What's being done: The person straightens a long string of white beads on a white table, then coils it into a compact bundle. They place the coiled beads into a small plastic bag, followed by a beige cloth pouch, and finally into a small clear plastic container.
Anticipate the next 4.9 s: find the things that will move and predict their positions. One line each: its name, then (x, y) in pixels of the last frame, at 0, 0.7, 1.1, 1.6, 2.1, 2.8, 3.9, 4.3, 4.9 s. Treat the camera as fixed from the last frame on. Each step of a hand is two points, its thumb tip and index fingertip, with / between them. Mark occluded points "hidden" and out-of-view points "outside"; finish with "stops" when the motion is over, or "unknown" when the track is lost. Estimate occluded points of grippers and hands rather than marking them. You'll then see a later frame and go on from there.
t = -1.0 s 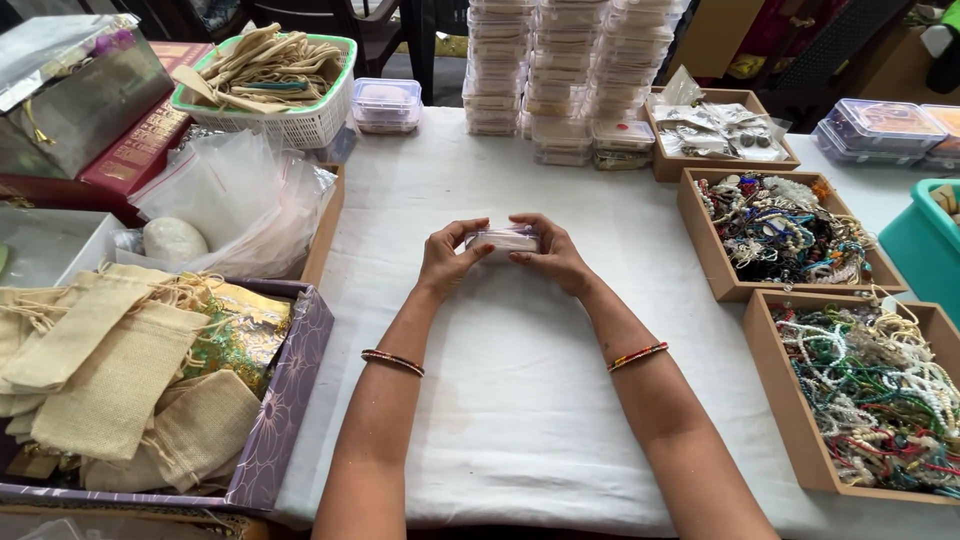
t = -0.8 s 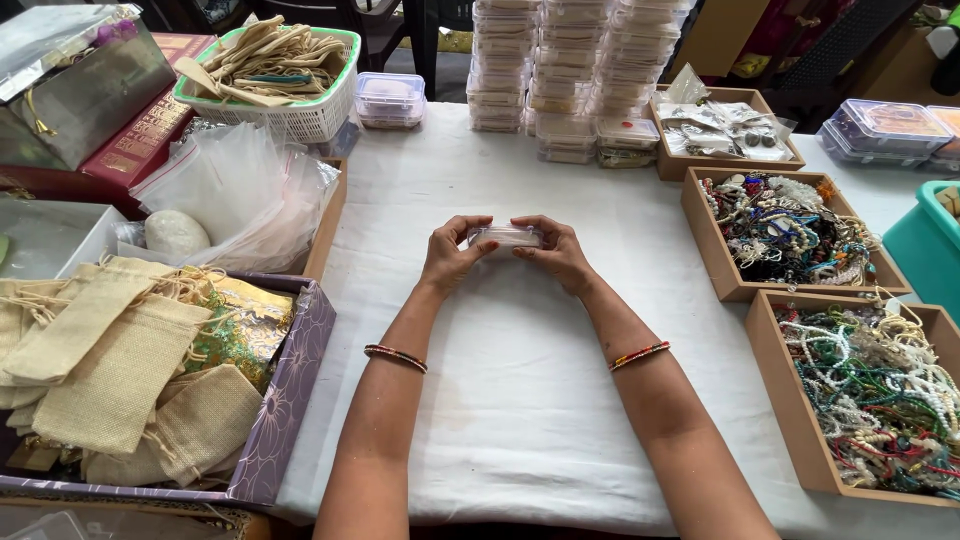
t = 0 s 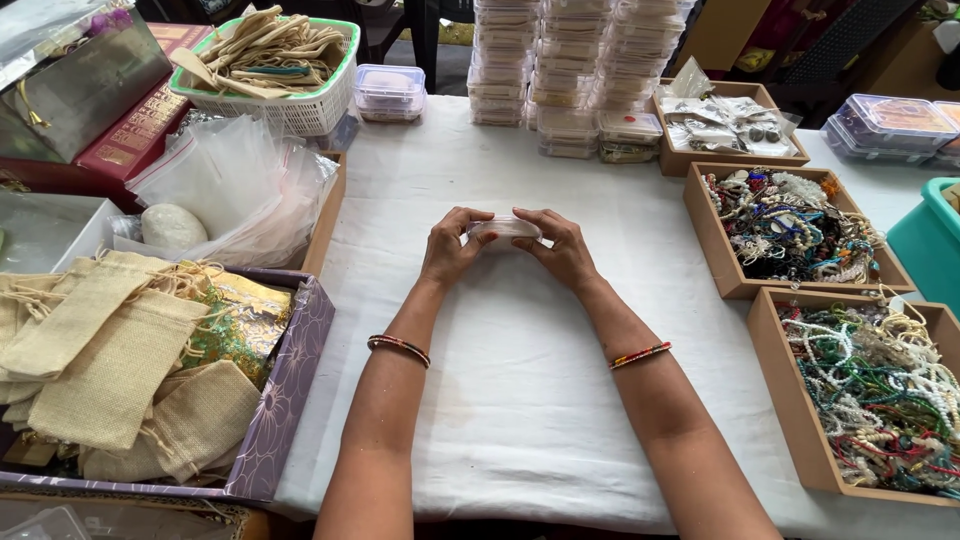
left hand: (500, 235)/(493, 219) (497, 232)/(490, 222) (496, 231)/(489, 220) (501, 237)/(493, 221) (496, 230)/(487, 221) (495, 240)/(491, 222) (520, 245)/(510, 207) (518, 241)/(508, 216) (509, 244)/(497, 200)
right hand: (514, 244)/(509, 210) (514, 243)/(512, 206) (519, 241)/(541, 183) (520, 242)/(535, 199) (517, 234)/(521, 219) (518, 236)/(522, 216) stops

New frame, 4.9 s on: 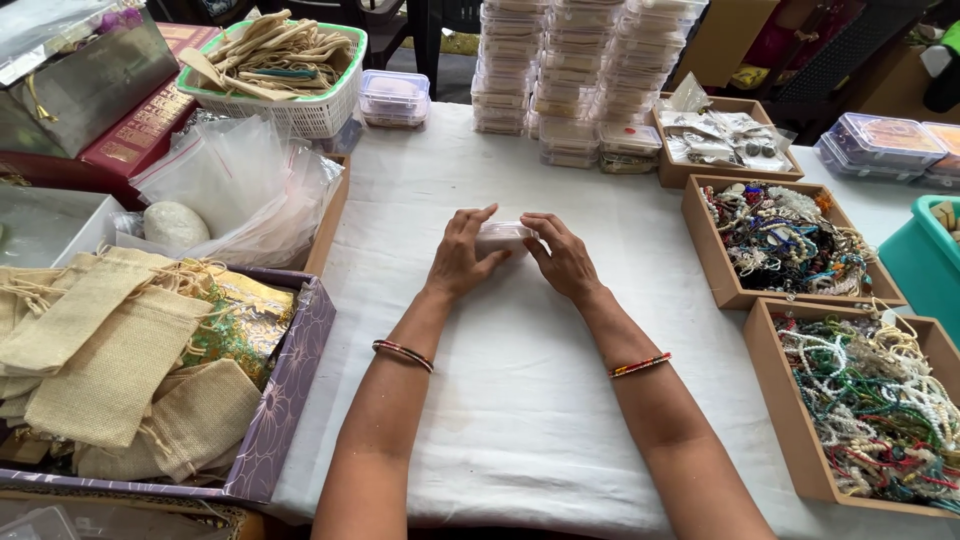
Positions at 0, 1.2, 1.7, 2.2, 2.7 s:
small clear plastic container: (506, 234) (503, 233) (521, 202) (638, 121) (638, 114)
left hand: (509, 254)/(498, 210) (508, 249)/(488, 204) (500, 254)/(489, 206) (504, 254)/(499, 239) (508, 254)/(503, 239)
right hand: (523, 239)/(521, 220) (524, 239)/(531, 223) (540, 211)/(536, 194) (657, 130)/(657, 122) (648, 129)/(645, 110)

